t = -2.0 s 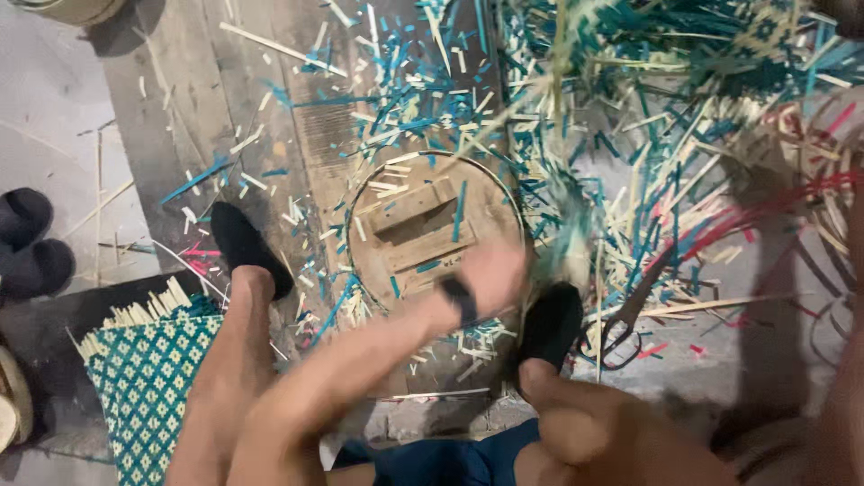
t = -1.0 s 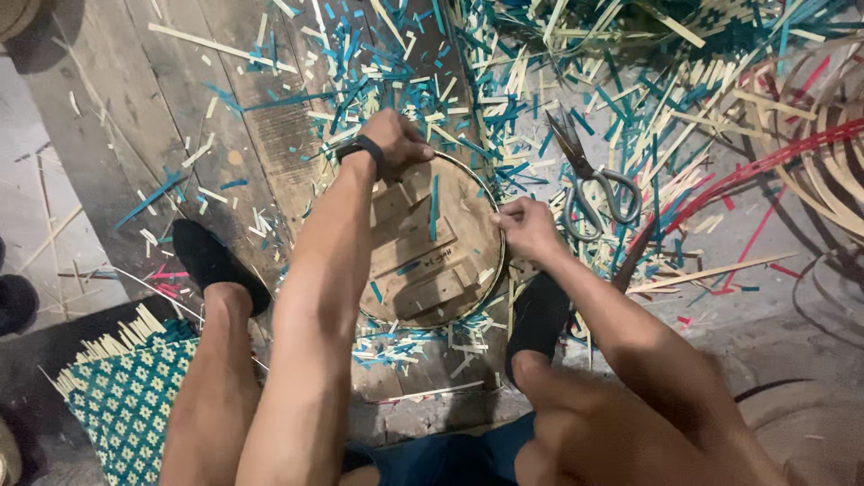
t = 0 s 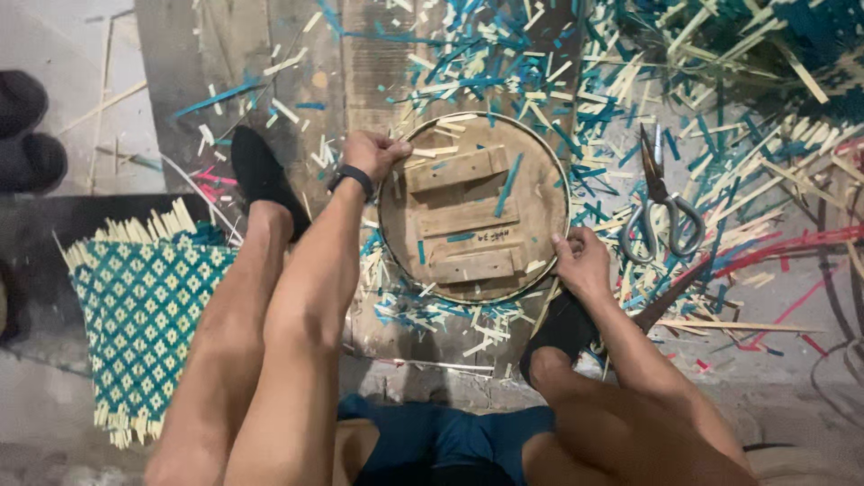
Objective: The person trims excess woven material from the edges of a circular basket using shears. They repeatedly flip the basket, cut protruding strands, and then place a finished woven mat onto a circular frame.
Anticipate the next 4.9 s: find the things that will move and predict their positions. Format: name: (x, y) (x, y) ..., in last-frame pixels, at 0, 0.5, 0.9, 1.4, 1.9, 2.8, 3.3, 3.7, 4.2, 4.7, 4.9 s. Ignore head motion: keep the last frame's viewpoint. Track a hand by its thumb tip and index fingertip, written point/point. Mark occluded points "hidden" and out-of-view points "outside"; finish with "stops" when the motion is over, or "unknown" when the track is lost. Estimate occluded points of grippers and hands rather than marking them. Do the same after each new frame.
round wooden mold with handles: (473, 208) (477, 191) (487, 189) (462, 196) (457, 201) (599, 245) (460, 160) (465, 173) (476, 155) hidden hidden
round woven teal and cream tray: (473, 211) (479, 193) (490, 191) (470, 193) (461, 146) outside hidden hidden hidden hidden hidden
square woven teal and cream mat: (146, 324) (146, 324) (146, 324) (146, 324) (146, 324) (146, 324) (146, 324) (141, 324) outside (440, 182) (454, 164)
left hand: (404, 149)/(396, 152) (404, 224)/(401, 242) (452, 260)/(452, 268) (442, 250)/(445, 256) (413, 213)/(395, 178) (384, 29)/(393, 31) (235, 242)/(209, 222) (278, 290)/(247, 269) outside (325, 216)/(328, 205) (353, 215)/(355, 204)
right hand: (554, 238)/(564, 238) (569, 223)/(578, 216) (569, 247)/(574, 250) (498, 261)/(499, 213) (507, 210)/(522, 185) (683, 226)/(660, 215) (627, 179)/(565, 163) (558, 220)/(536, 218) (582, 217)/(571, 227) (699, 169)/(649, 167) (613, 179)/(611, 169)

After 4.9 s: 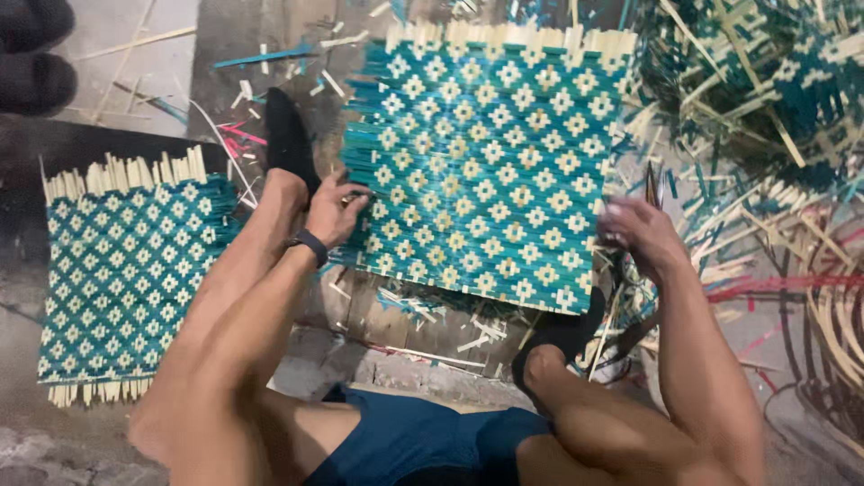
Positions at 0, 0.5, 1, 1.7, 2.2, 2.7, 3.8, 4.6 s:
square woven teal and cream mat: (486, 165) (508, 169) (504, 174) (521, 165) (506, 172) stops
thin bamboo hoop: hidden hidden hidden hidden hidden hidden (619, 148) (657, 277)
left hand: (364, 201)/(368, 191) (392, 197)/(364, 160) (451, 219)/(418, 171) (476, 277)/(521, 218) (484, 280)/(527, 218) (486, 278)/(528, 215) (443, 115)/(477, 120) (563, 138)/(553, 187)
right hand: (616, 207)/(611, 199) (597, 211)/(598, 203) (595, 214)/(597, 210) (613, 209)/(621, 203) outside outside (847, 143)/(774, 159) (641, 146)/(715, 153)

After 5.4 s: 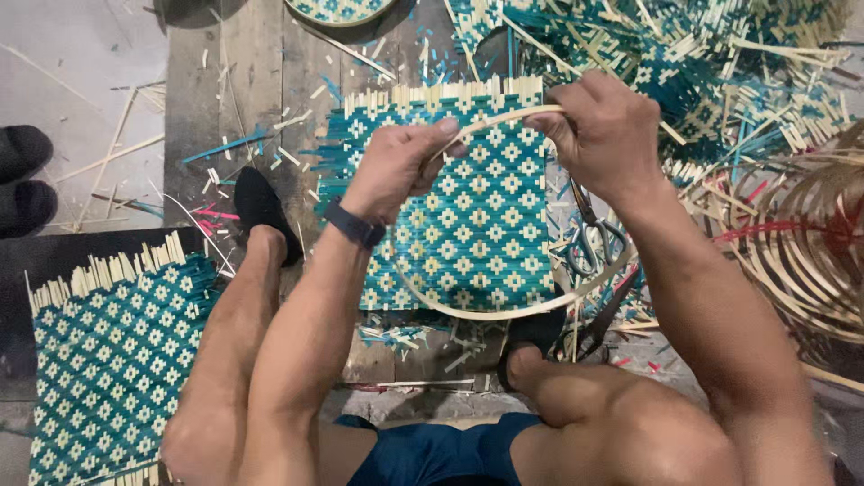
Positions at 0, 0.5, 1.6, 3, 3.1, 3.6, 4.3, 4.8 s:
thin bamboo hoop: (513, 212) (540, 245) (543, 203) (471, 108) (472, 102) (479, 130) (468, 115) (471, 188)
left hand: (445, 128)/(458, 158) (461, 102)/(469, 179) (459, 149)/(466, 188) (332, 145)/(362, 163) (335, 147)/(361, 172) (332, 143)/(349, 176) (322, 151)/(364, 151) (335, 166)/(352, 190)
right hand: (521, 121)/(554, 110) (456, 186)/(521, 163) (566, 99)/(587, 125) (604, 150)/(573, 166) (600, 150)/(573, 175) (626, 148)/(590, 174) (607, 123)/(587, 143) (573, 99)/(575, 134)

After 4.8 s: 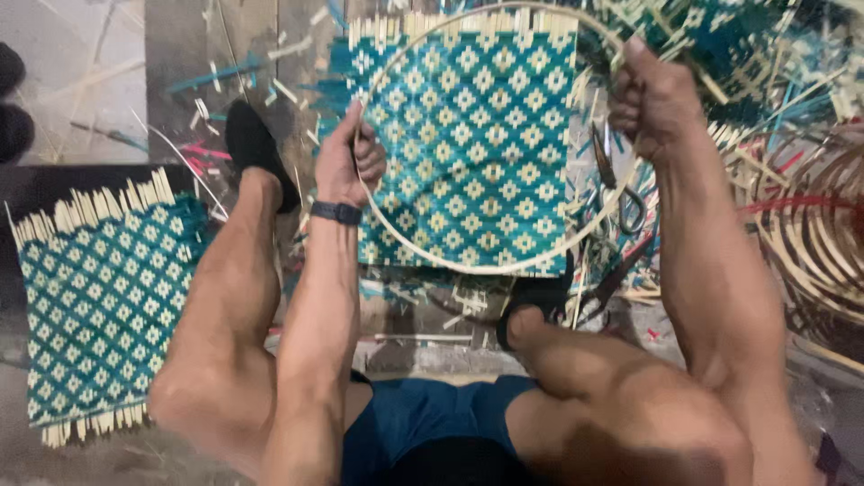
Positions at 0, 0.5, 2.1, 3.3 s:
thin bamboo hoop: (499, 138) (477, 130) (475, 157) (462, 156)
left hand: (348, 101)/(365, 131) (343, 109)/(349, 116) (381, 156)/(375, 145) (445, 71)/(433, 79)
right hand: (634, 36)/(629, 81) (592, 129)/(592, 113) (562, 153)/(568, 149) (438, 243)/(433, 202)

